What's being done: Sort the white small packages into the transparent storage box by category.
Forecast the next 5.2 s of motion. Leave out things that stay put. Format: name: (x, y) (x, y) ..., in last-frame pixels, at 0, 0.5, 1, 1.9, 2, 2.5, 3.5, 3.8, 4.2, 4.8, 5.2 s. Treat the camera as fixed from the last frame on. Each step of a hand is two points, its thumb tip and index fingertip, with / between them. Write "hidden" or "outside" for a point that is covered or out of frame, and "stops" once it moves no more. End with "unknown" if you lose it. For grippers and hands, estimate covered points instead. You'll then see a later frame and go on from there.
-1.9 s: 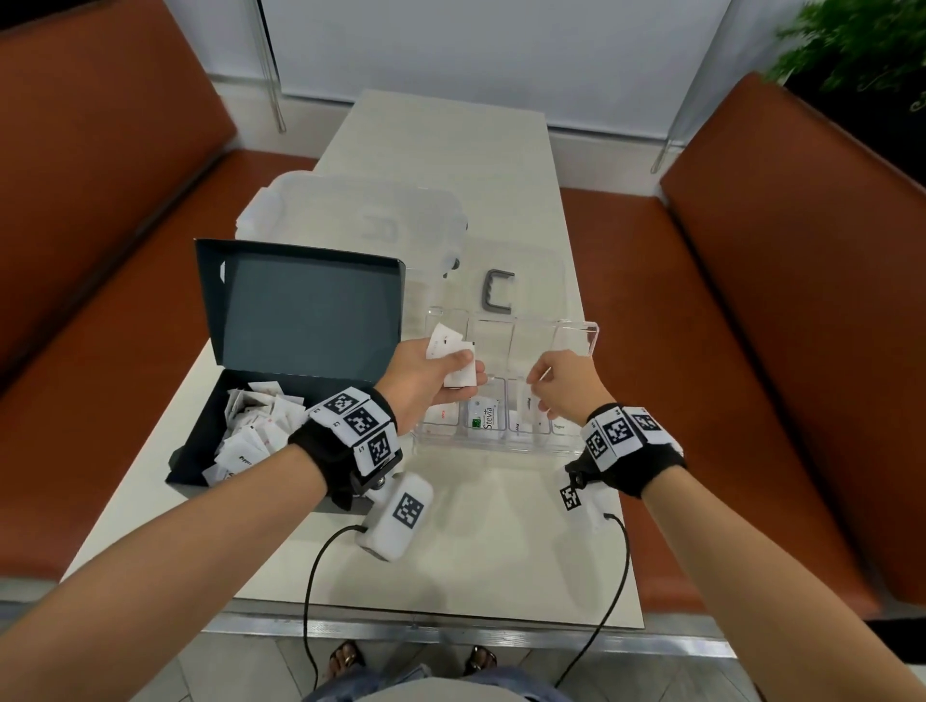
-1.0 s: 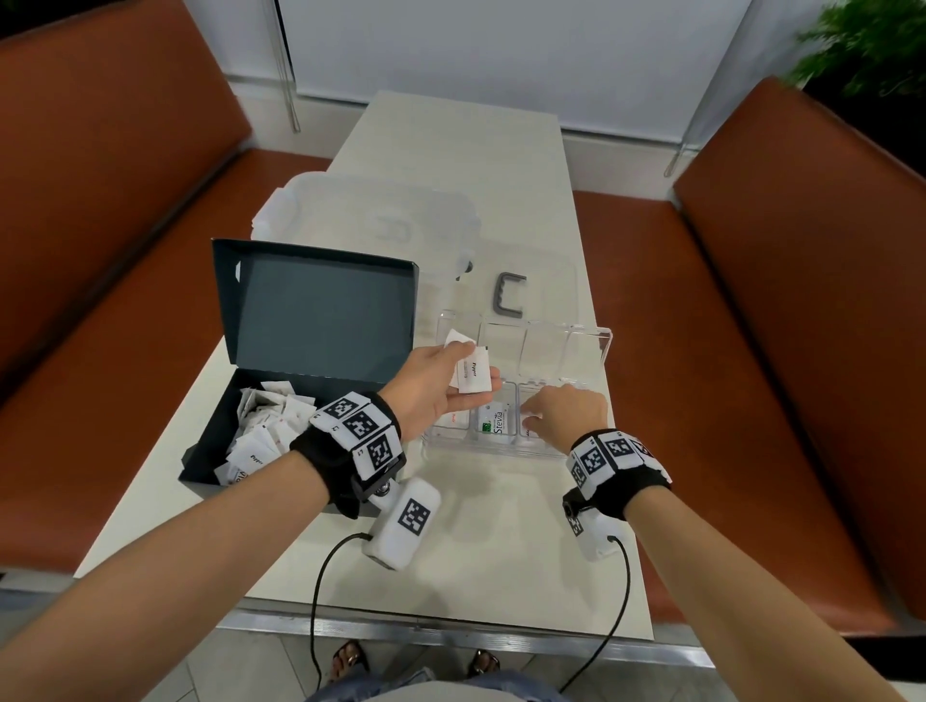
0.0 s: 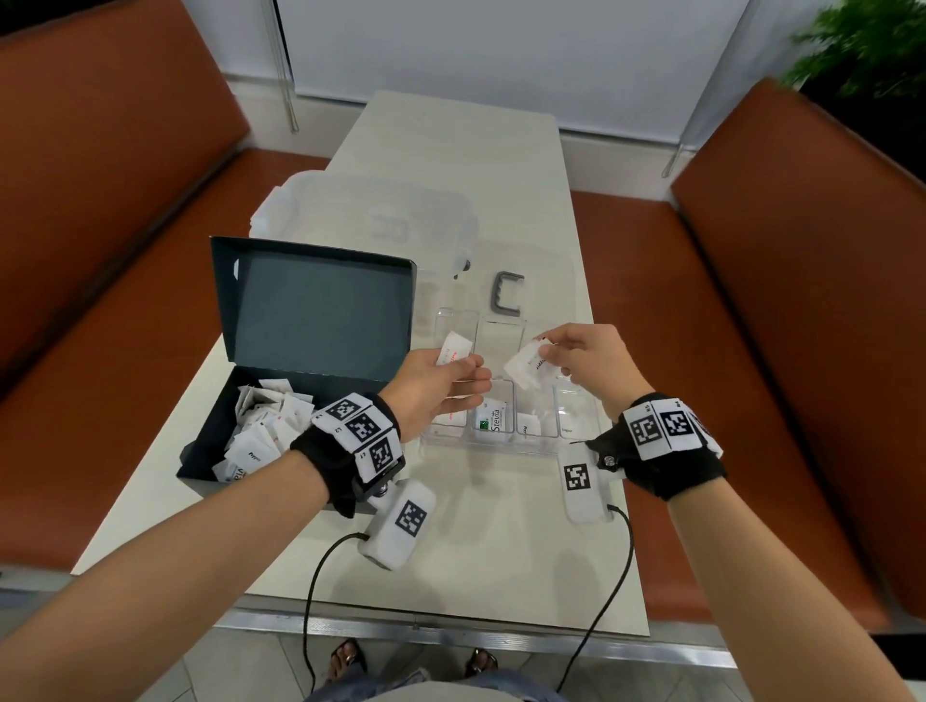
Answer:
small bunch of white packets with red print: (454, 350) (471, 358) (478, 363) (475, 365) (475, 365) (472, 356) (456, 355) (448, 397) (447, 412) (446, 405) (445, 400)
white pepper packet: (528, 365) (514, 378) (542, 378) (529, 422) (529, 422) (529, 422) hidden hidden hidden hidden hidden
left hand: (475, 359)/(483, 364) (491, 368)/(494, 370) (481, 370)/(482, 367) (477, 370)/(476, 371) (476, 370)/(475, 369) (487, 339)/(506, 357) (430, 350)/(437, 355) (408, 364)/(417, 363) (409, 369)/(420, 370) (388, 367)/(402, 365) (308, 402)/(317, 402)
right hand: (543, 348)/(539, 341) (532, 362)/(523, 349) (556, 362)/(550, 359) (537, 378)/(531, 386) (526, 347)/(521, 359) (492, 340)/(483, 334) (467, 334)/(463, 333) (457, 380)/(450, 380) (458, 388)/(454, 393) (463, 391)/(452, 396) (340, 398)/(335, 399)

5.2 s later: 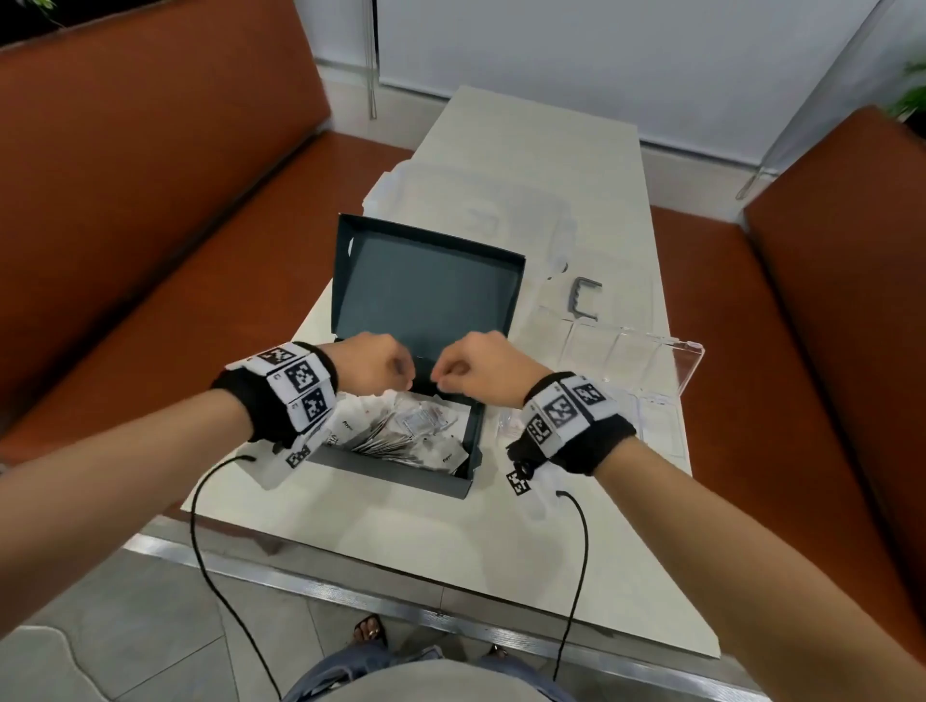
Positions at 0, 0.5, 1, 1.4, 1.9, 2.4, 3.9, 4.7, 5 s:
handful of white packets: hidden (410, 421) (393, 411) (402, 417) (399, 339) (394, 335) (432, 340) (522, 313) (519, 314)
left hand: (409, 381)/(414, 382) (402, 442)/(377, 422) (373, 424)/(378, 403) (381, 434)/(398, 403) (401, 356)/(400, 327) (399, 325)/(409, 326) (449, 328)/(466, 336) (551, 330)/(544, 327) (550, 331)/(548, 330)
right hand: (443, 381)/(436, 381) (403, 451)/(403, 427) (404, 425)/(408, 420) (405, 426)/(414, 422) (404, 354)/(406, 335) (400, 337)/(397, 326) (466, 368)/(458, 334) (581, 329)/(569, 324) (597, 332)/(592, 320)

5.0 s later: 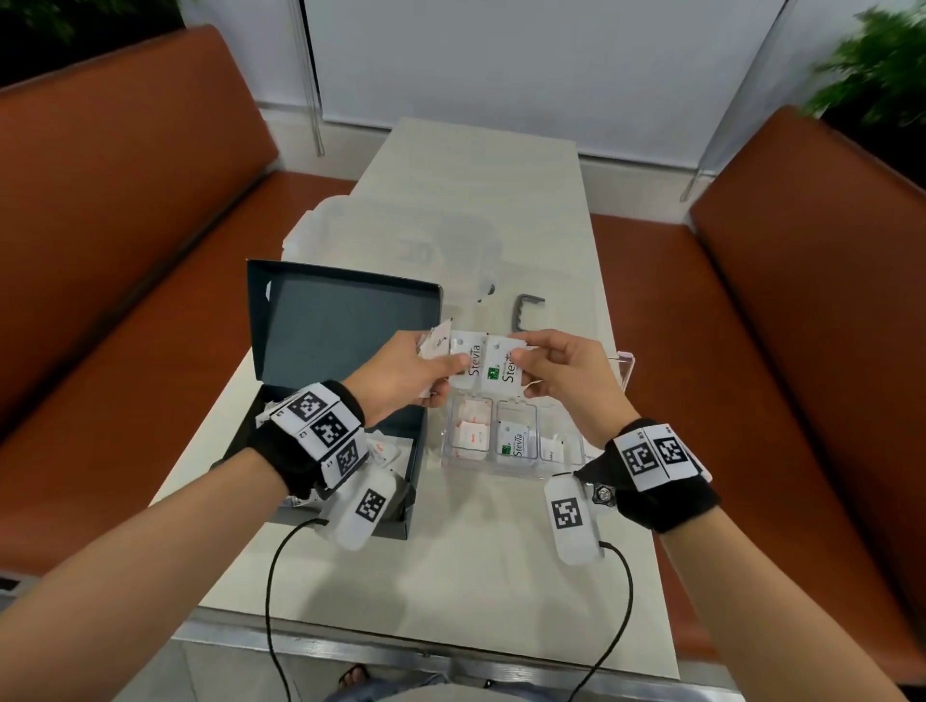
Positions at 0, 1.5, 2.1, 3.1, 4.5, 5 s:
handful of white packets: (435, 344) (432, 365) (444, 388) (440, 364) (532, 375) (489, 373)
pair of white Stevia packets: (486, 362) (512, 432) (517, 442) stops
white pepper packet: hidden hidden (450, 389) (493, 376) (567, 401) (554, 439)
left hand: (468, 359)/(467, 357) (458, 378)/(463, 381) (453, 329)/(489, 383) (474, 372)/(477, 357) (560, 395)/(563, 386) (518, 385)/(517, 378)
right hand: (514, 354)/(510, 342) (512, 420)/(510, 415) (500, 357)/(488, 343) (504, 373)/(506, 365) (570, 386)/(570, 385) (556, 421)/(548, 422)

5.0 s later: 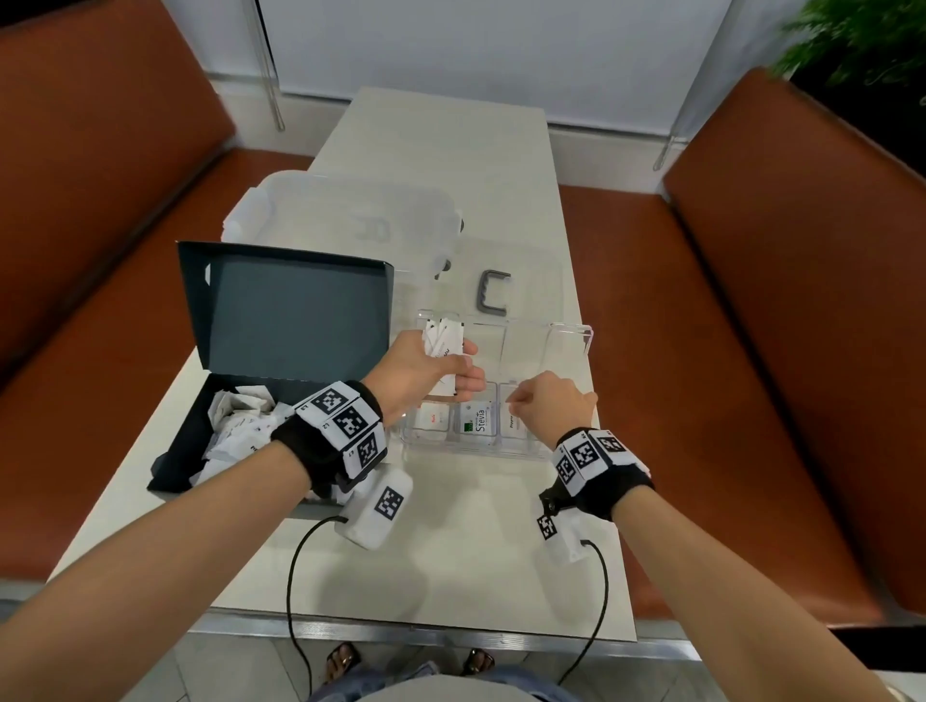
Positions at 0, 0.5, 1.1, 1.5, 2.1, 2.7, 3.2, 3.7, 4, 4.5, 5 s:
handful of white packets: (443, 352) (435, 350) (445, 364) (447, 373) (438, 368) (435, 382) (438, 387) (431, 372) (429, 375) (430, 373) (425, 379)
white pepper packet: hidden hidden hidden (476, 371) (472, 372) (472, 371) (471, 385) (517, 416) (513, 422) stops
left hand: (472, 363)/(473, 356) (464, 364)/(464, 357) (480, 372)/(480, 365) (478, 360)/(491, 369) (465, 366)/(474, 362) (470, 375)/(480, 382) (478, 385)/(486, 391) (458, 367)/(467, 371) (455, 370)/(464, 373) (459, 367)/(466, 370) (448, 377)/(462, 373)
right hand: (518, 397)/(510, 399) (526, 413)/(514, 407) (508, 344)/(490, 339) (481, 353)/(484, 344) (475, 360)/(476, 341) (475, 354)/(477, 341) (468, 366)/(471, 359) (514, 409)/(510, 404) (510, 414)/(499, 404) (501, 419)/(500, 417) (506, 368)/(495, 364)

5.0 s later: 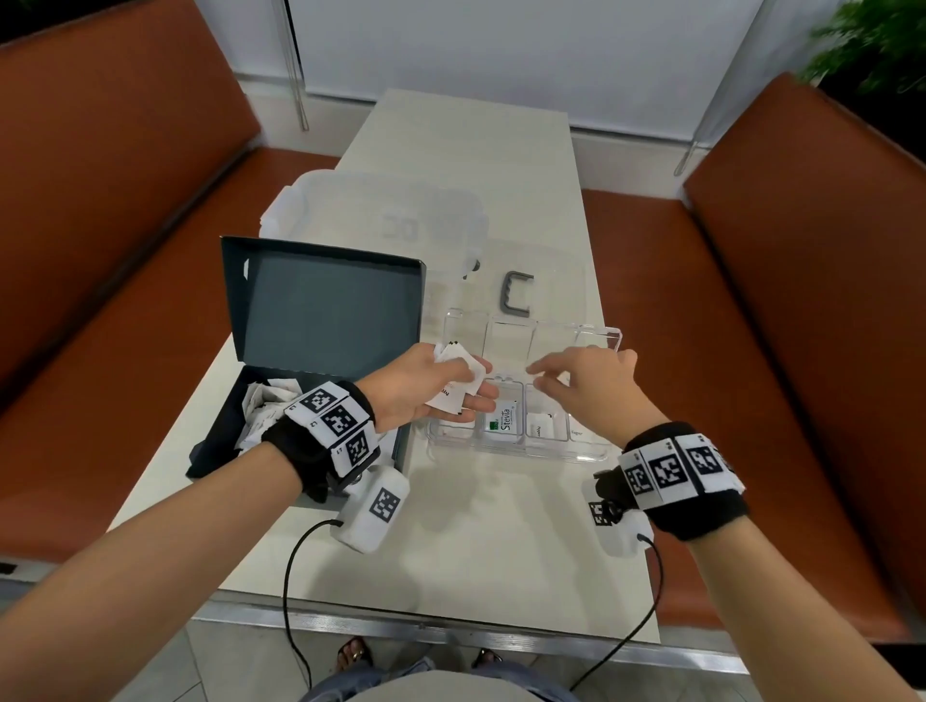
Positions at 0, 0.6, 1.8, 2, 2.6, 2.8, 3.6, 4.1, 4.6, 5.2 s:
white pepper packet: hidden (512, 355) (535, 424) stops
white pepper packet: hidden (457, 382) (457, 387) (459, 382) (508, 383) (504, 387) (497, 373) (493, 364) (481, 368) (491, 372)
left hand: (479, 375)/(491, 372) (481, 354)/(498, 359) (472, 364)/(494, 361) (465, 368)/(488, 356) (484, 364)/(494, 359) (493, 379)/(502, 371) (518, 379)/(530, 367) (474, 327)/(504, 365) (473, 322)/(506, 354) (486, 341)/(511, 371)
right hand: (535, 367)/(523, 364) (523, 346)/(523, 344) (535, 417)/(539, 409) (537, 371)/(530, 367) (512, 368)/(510, 343) (508, 360)/(506, 358) (486, 359)/(487, 357) (511, 356)/(510, 351) (489, 368)/(492, 367) (504, 360)/(497, 348)

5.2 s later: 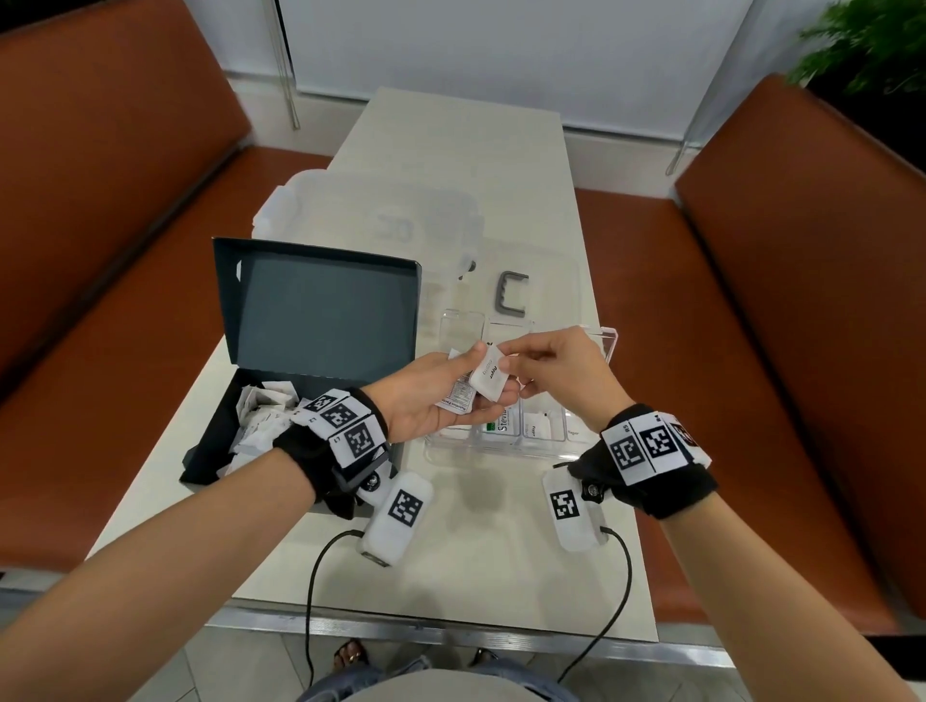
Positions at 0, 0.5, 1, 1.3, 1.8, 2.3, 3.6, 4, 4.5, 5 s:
handful of white packets: (457, 391) (458, 383) (452, 384) (450, 384) (452, 366) (509, 359) (493, 413) stops
white pepper packet: (489, 373) (538, 356) (536, 418) (535, 424) (541, 425) (541, 425) hidden hidden hidden hidden
left hand: (484, 342)/(509, 372) (478, 341)/(503, 373) (472, 339)/(496, 372) (471, 340)/(495, 372) (464, 317)/(495, 340) (506, 341)/(511, 332) (424, 377)/(433, 373) (309, 398)/(313, 396) (313, 486)/(325, 452) (305, 476)/(320, 452)
right hand: (502, 362)/(495, 349) (551, 343)/(550, 337) (543, 404)/(530, 406) (551, 411)/(527, 418) (538, 355)/(518, 355) (510, 352)/(511, 336) (491, 395)/(484, 392) (370, 403)/(359, 406) (345, 477)/(343, 455) (321, 480)/(328, 462)

